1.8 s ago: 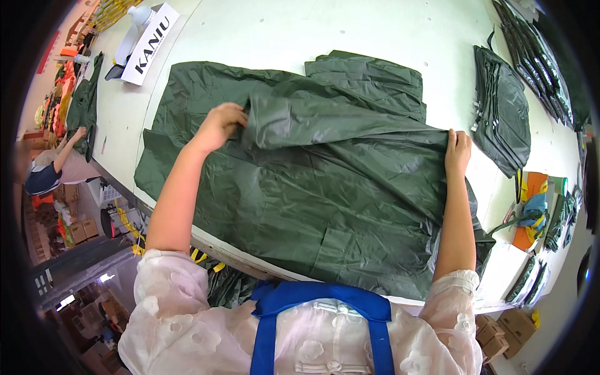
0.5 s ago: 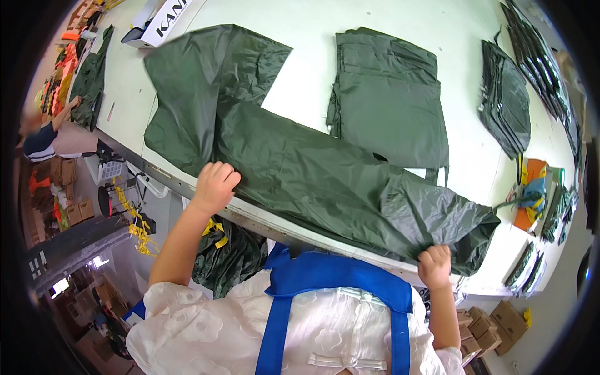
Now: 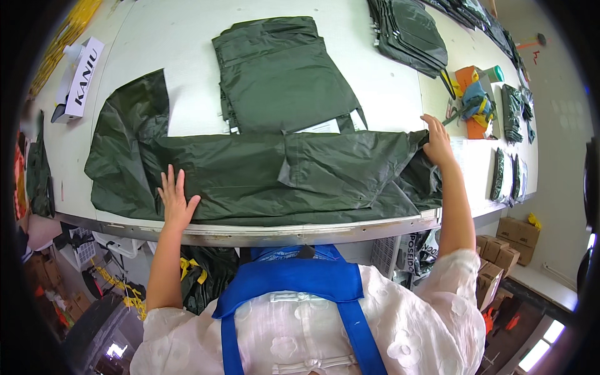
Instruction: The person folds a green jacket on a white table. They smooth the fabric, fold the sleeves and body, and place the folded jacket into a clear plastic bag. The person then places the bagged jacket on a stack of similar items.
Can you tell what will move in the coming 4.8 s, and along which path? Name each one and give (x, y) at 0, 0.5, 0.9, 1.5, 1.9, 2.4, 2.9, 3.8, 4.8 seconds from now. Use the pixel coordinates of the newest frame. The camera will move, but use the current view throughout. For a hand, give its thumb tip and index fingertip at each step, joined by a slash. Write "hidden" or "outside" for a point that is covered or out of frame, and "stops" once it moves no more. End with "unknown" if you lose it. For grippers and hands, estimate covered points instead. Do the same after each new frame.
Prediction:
dark green rain jacket: (272, 176) (267, 179) (269, 180) (276, 178) (272, 179) (223, 180) (191, 169) (191, 161) (172, 178)
left hand: (198, 196)/(180, 171) (201, 193)/(184, 169) (265, 159)/(265, 132) (286, 128)/(281, 128) (260, 135)/(268, 131) (129, 134)/(118, 128) (109, 131)/(109, 133) (114, 141)/(115, 119) (94, 176)/(97, 169)
right hand: (427, 138)/(419, 125) (417, 132)/(417, 122) (292, 153)/(296, 150) (362, 137)/(350, 132) (429, 144)/(422, 130) (277, 141)/(276, 128) (302, 145)/(316, 137) (309, 144)/(321, 135) (337, 175)/(345, 164)

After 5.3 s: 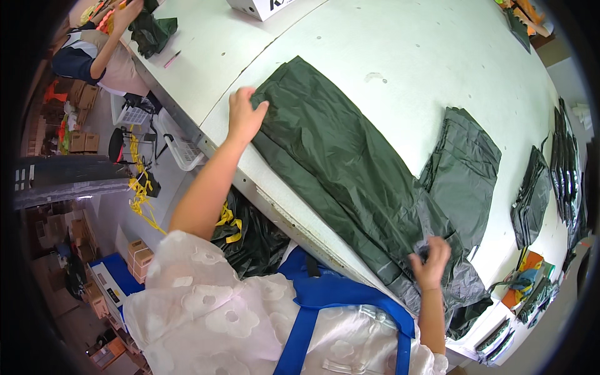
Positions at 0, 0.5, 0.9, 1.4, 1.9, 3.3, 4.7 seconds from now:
dark green rain jacket: (366, 187) (364, 190) (366, 212) (376, 236) (390, 256) (429, 280) (378, 230)
left hand: (268, 103)/(256, 90) (252, 110)/(244, 103) (334, 196)/(344, 170) (339, 238)/(357, 215) (334, 260)/(357, 250) (388, 291)/(397, 291) (337, 225)/(328, 199)
right hand: (414, 254)/(432, 235) (389, 267)/(377, 249) (384, 267)/(378, 253) (453, 293)/(462, 297) (471, 315)/(486, 308) (473, 313)/(479, 305) (385, 283)/(394, 265)

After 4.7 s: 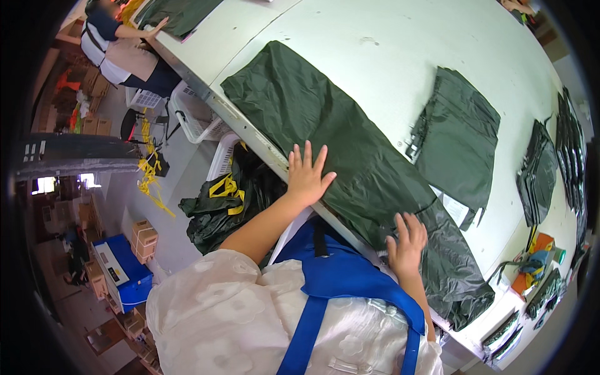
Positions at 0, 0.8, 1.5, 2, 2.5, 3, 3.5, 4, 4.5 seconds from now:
dark green rain jacket: (375, 178) (351, 153) (329, 124) (316, 145) (309, 129) (321, 139) (324, 141) (318, 140) (318, 138)
left hand: (333, 174)/(324, 146) (247, 88)/(243, 74) (256, 79)/(254, 67) (294, 122)/(295, 114) (250, 121)/(227, 86) (256, 107)/(251, 98) (268, 129)/(281, 117) (256, 119)/(267, 107) (277, 134)/(285, 116)
right hand: (384, 240)/(393, 218) (368, 223)/(375, 205) (266, 117)/(266, 102) (314, 105)/(329, 81) (315, 66)/(306, 64) (327, 61)/(319, 60) (327, 77)/(327, 72) (321, 79)/(327, 72) (314, 83)/(316, 71)

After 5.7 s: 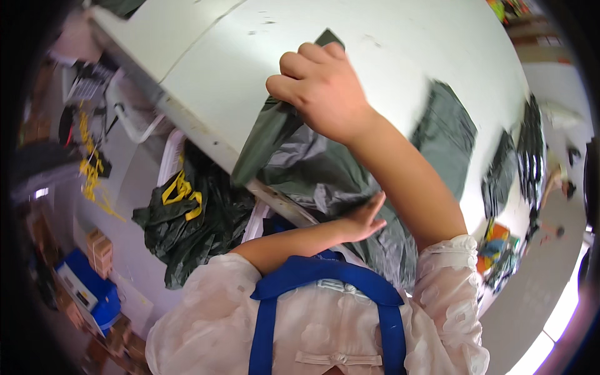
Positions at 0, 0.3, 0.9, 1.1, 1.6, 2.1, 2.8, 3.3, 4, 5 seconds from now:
dark green rain jacket: (314, 169) (433, 230) (395, 241) (394, 240) (403, 244) (404, 253) (399, 250) (410, 268) (410, 267) (416, 273)
left hand: (384, 223)/(385, 199) (372, 217)/(376, 192) (354, 223)/(359, 200) (358, 226)/(361, 204) (363, 216)/(367, 193) (370, 222)/(374, 198) (350, 235)/(352, 216) (442, 283)/(449, 269) (438, 269)/(440, 267) (438, 280)/(439, 279)
right hand: (290, 97)/(287, 94) (481, 275)/(488, 275) (424, 278)/(425, 271) (428, 269)/(421, 266) (437, 280)/(435, 275) (434, 293)/(430, 292) (425, 285)/(418, 289) (424, 290)/(422, 291) (389, 297)/(394, 295) (396, 299)/(399, 303)

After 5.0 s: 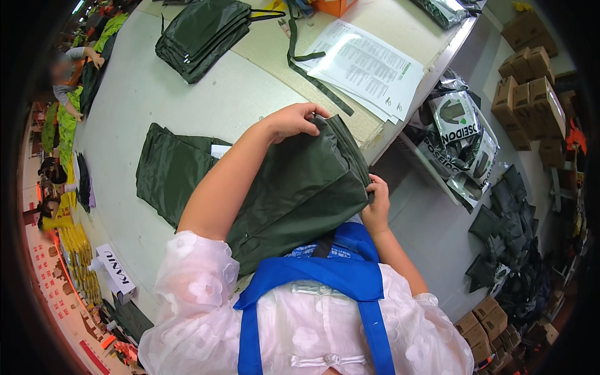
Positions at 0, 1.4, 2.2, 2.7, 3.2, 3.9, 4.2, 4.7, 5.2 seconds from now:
dark green rain jacket: (291, 192) (251, 208) (265, 206) (260, 204) (261, 209) (261, 210) (260, 210) (259, 210) (252, 222)
left hand: (318, 133)/(329, 117) (228, 262)/(204, 258) (229, 260)/(206, 256) (230, 258)/(204, 255) (233, 256)/(214, 249) (280, 253)/(272, 246) (280, 251)/(275, 239) (282, 249)/(280, 235) (209, 274)/(207, 261)
right hand: (359, 193)/(368, 189) (302, 117)/(302, 71) (312, 132)/(309, 84) (360, 153)/(350, 136) (315, 136)/(314, 108) (318, 136)/(317, 108) (316, 140)/(311, 112) (253, 203)/(244, 174) (249, 212)/(246, 194)

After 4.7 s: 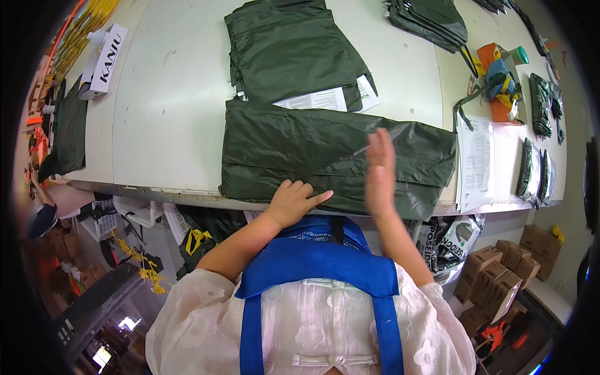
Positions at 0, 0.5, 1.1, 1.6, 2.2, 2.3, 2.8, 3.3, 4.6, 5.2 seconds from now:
dark green rain jacket: (333, 157) (331, 164) (402, 174) (404, 166) (393, 155) (390, 155) (379, 151) (363, 160) (386, 159) (386, 157)
small thread snips: (471, 86) (471, 86) (471, 86) (471, 86) (471, 86) (471, 86) (471, 86) (469, 81) (432, 216) (450, 184)
left hand: (312, 204)/(329, 194) (234, 162)/(235, 146) (361, 233)/(379, 182) (367, 222)/(382, 181) (316, 155)/(343, 156) (347, 176)/(347, 163) (362, 189)/(349, 169) (339, 192)/(318, 167) (399, 214)/(419, 200) (412, 217)/(432, 201)
right hand: (379, 164)/(384, 134) (340, 155)/(343, 137) (391, 167)/(381, 152) (403, 242)/(397, 232) (410, 201)/(407, 198) (392, 204)/(390, 198) (435, 176)/(425, 176) (456, 82)/(463, 81) (428, 218)/(432, 206) (444, 189)/(453, 179)

